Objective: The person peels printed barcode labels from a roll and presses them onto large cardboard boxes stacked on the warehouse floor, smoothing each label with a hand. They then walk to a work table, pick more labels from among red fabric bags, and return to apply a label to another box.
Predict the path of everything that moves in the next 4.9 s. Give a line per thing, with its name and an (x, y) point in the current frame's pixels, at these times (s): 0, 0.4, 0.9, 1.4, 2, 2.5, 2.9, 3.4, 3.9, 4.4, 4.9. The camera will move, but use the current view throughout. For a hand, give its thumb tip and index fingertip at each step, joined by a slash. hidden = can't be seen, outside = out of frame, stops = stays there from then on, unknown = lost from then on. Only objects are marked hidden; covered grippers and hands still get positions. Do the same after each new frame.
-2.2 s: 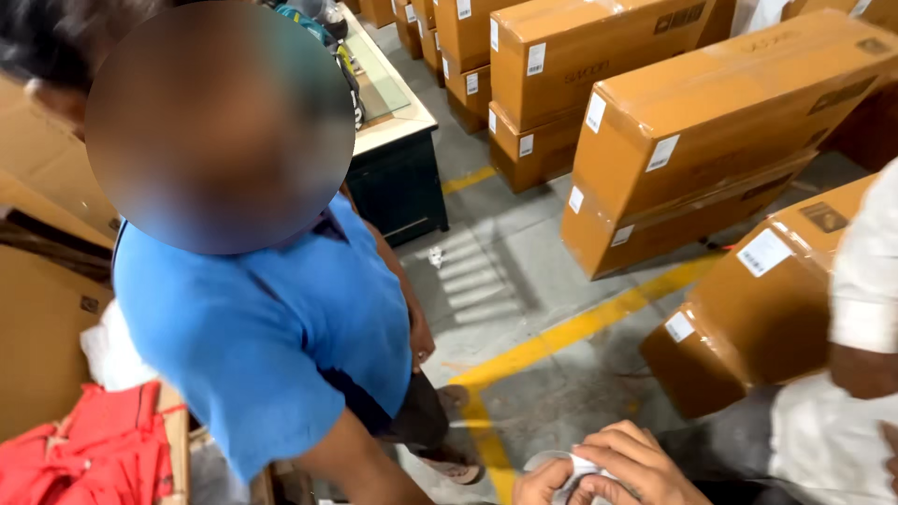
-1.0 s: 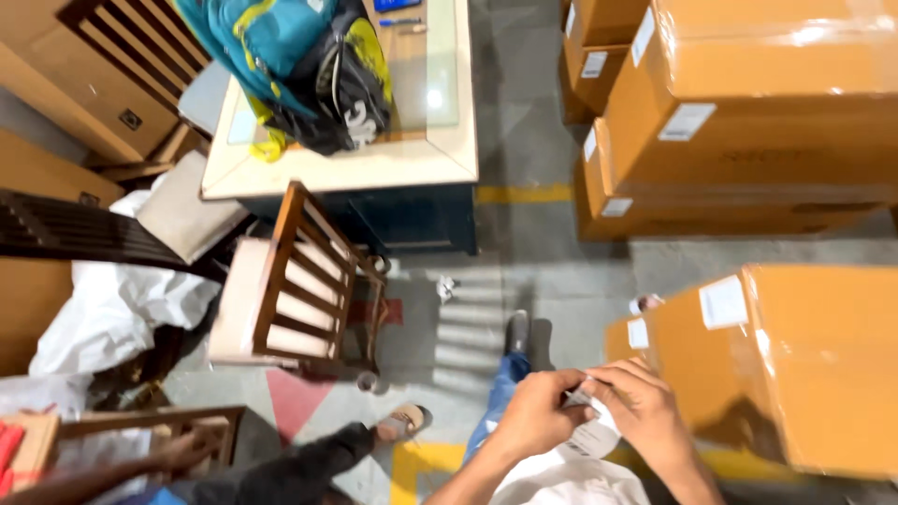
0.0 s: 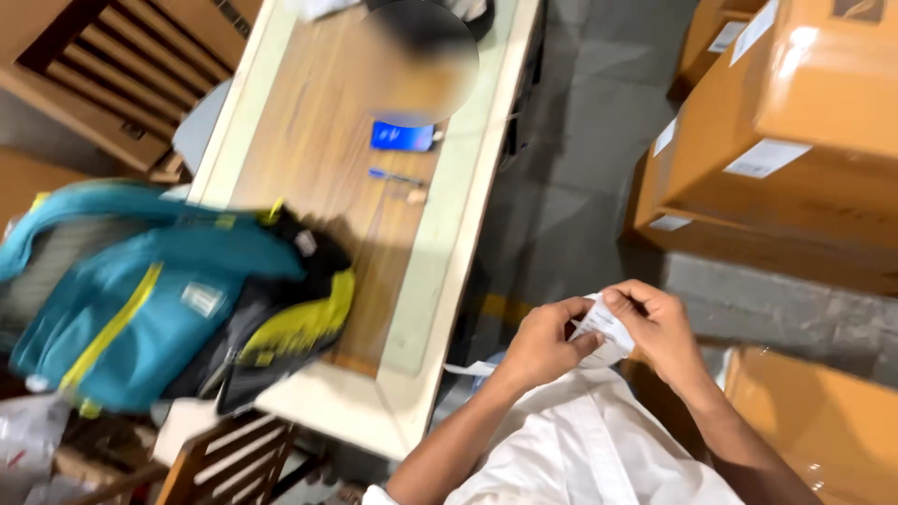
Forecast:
white label backing strip: (600, 337) (655, 114) outside outside outside outside outside outside outside outside outside
left hand: (601, 343)/(600, 318) (675, 105)/(667, 107) outside outside outside outside outside outside outside outside outside
right hand: (608, 297)/(599, 301) (669, 105)/(666, 101) outside outside outside outside outside outside outside outside outside

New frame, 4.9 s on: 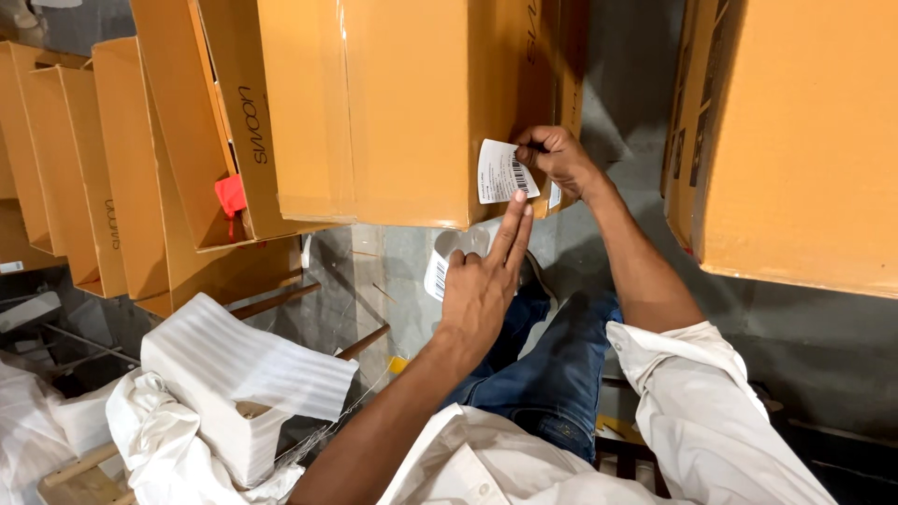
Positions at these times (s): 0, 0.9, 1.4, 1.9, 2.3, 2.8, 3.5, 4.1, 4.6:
white label backing strip: (446, 264) (452, 256) (466, 254) (382, 355) (345, 355) (266, 355) (165, 467) (142, 361) (196, 277)
white barcode label: (505, 173) (491, 171) (484, 167) (486, 170) hidden hidden hidden hidden hidden
white barcode label: hidden hidden hidden hidden hidden hidden hidden (148, 380) (241, 322)
left hand: (483, 274)/(521, 207) (510, 236)/(508, 170) (497, 280)/(510, 246) (385, 381)/(394, 320) (348, 339)/(350, 285) (212, 374)/(184, 306) (176, 503)/(177, 500) (138, 386)/(149, 377) (148, 282)/(169, 267)
right hand: (515, 152)/(513, 152) (519, 151)/(516, 143) (478, 226)/(502, 130) (482, 218)/(502, 133) (439, 235)/(454, 135) (295, 379)/(353, 359) (186, 502)/(180, 500) (156, 389)/(167, 384) (292, 338)/(298, 332)

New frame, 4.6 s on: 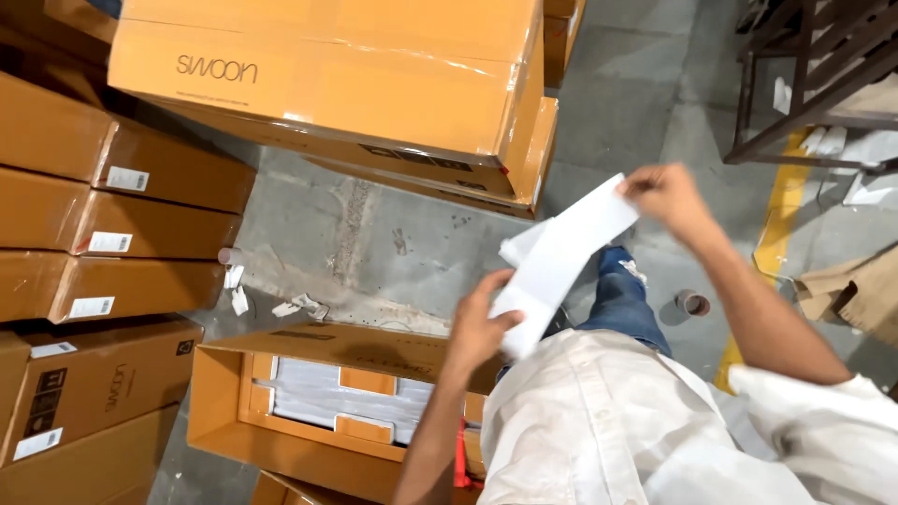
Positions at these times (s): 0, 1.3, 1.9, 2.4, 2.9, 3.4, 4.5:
white label backing strip: (533, 288) (468, 254) (472, 212) (472, 197) (466, 177) (467, 183) (438, 318)
white barcode label: (596, 217) (545, 148) (527, 129) (532, 119) (536, 112) (530, 109) (532, 69)
left hand: (523, 318)/(514, 277) (508, 258)/(520, 205) (502, 228)/(530, 168) (497, 203)/(529, 148) (491, 177)/(520, 121) (494, 177)/(519, 125) (467, 312)/(472, 269)
right hand: (626, 192)/(620, 188) (542, 153)/(540, 153) (518, 137)/(513, 133) (516, 137)/(511, 133) (517, 133)/(513, 130) (525, 126)/(521, 122) (482, 161)/(520, 91)

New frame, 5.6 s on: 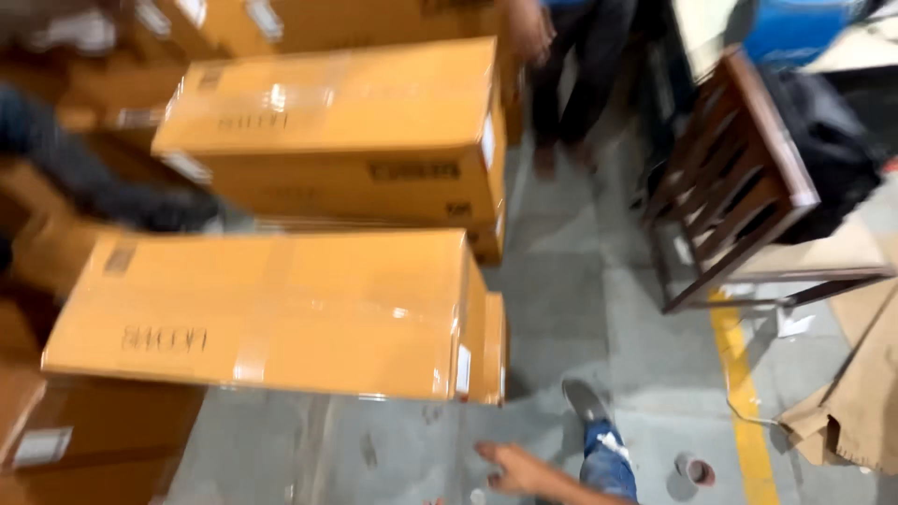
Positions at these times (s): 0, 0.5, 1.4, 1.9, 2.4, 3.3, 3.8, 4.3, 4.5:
white barcode label: hidden hidden hidden outside outside outside (2, 413) (113, 384) (140, 368)
scrap of translucent backing paper: hidden hidden hidden hidden hidden hidden (42, 407) (97, 366) (97, 366)
right hand: (495, 480)/(478, 448) (497, 409)/(494, 355) outside outside (63, 482)/(69, 480) outside outside/(7, 432) (116, 398)/(122, 396) (144, 380)/(148, 380)

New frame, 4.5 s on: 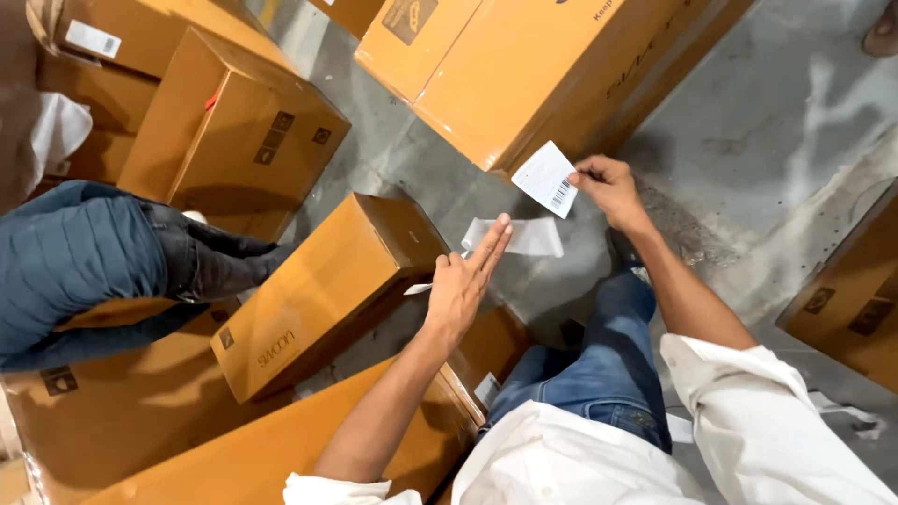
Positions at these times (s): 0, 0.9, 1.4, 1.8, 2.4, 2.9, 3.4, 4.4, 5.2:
white label backing strip: (418, 289) (416, 242) (420, 237) (425, 214) (434, 204) (449, 217) (450, 313) (438, 359) (436, 245)
white barcode label: (547, 178) (521, 158) (519, 156) (517, 156) (520, 150) (520, 149) (518, 137) (540, 150) hidden
left hand: (465, 271)/(504, 225) (469, 230)/(509, 194) (468, 221)/(515, 185) (474, 198)/(522, 160) (475, 187)/(526, 146) (476, 198)/(524, 156) (492, 288)/(499, 251) (464, 326)/(446, 271) (433, 262)/(389, 237)
right hand: (570, 177)/(572, 176) (539, 154)/(539, 150) (535, 152)/(536, 149) (534, 152)/(536, 149) (533, 144)/(539, 138) (548, 142)/(573, 118) (476, 170)/(541, 118) (490, 199)/(538, 153) (452, 208)/(450, 161)

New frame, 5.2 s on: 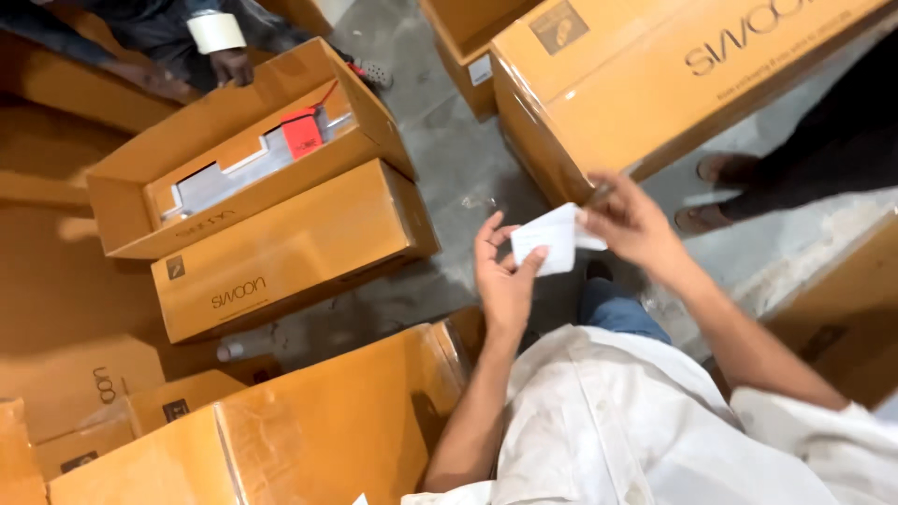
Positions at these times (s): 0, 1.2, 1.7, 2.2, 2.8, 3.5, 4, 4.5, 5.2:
white label backing strip: (550, 238) (439, 42) outside outside outside outside outside outside outside
white barcode label: hidden (424, 16) outside outside outside outside outside (491, 87) (512, 79)
left hand: (541, 252)/(498, 218) (420, 60)/(440, 18) outside outside outside outside outside outside outside/(454, 23)
right hand: (585, 211)/(590, 170) (424, 14)/outside outside outside outside outside outside (487, 95)/(487, 99) (504, 94)/(509, 97)

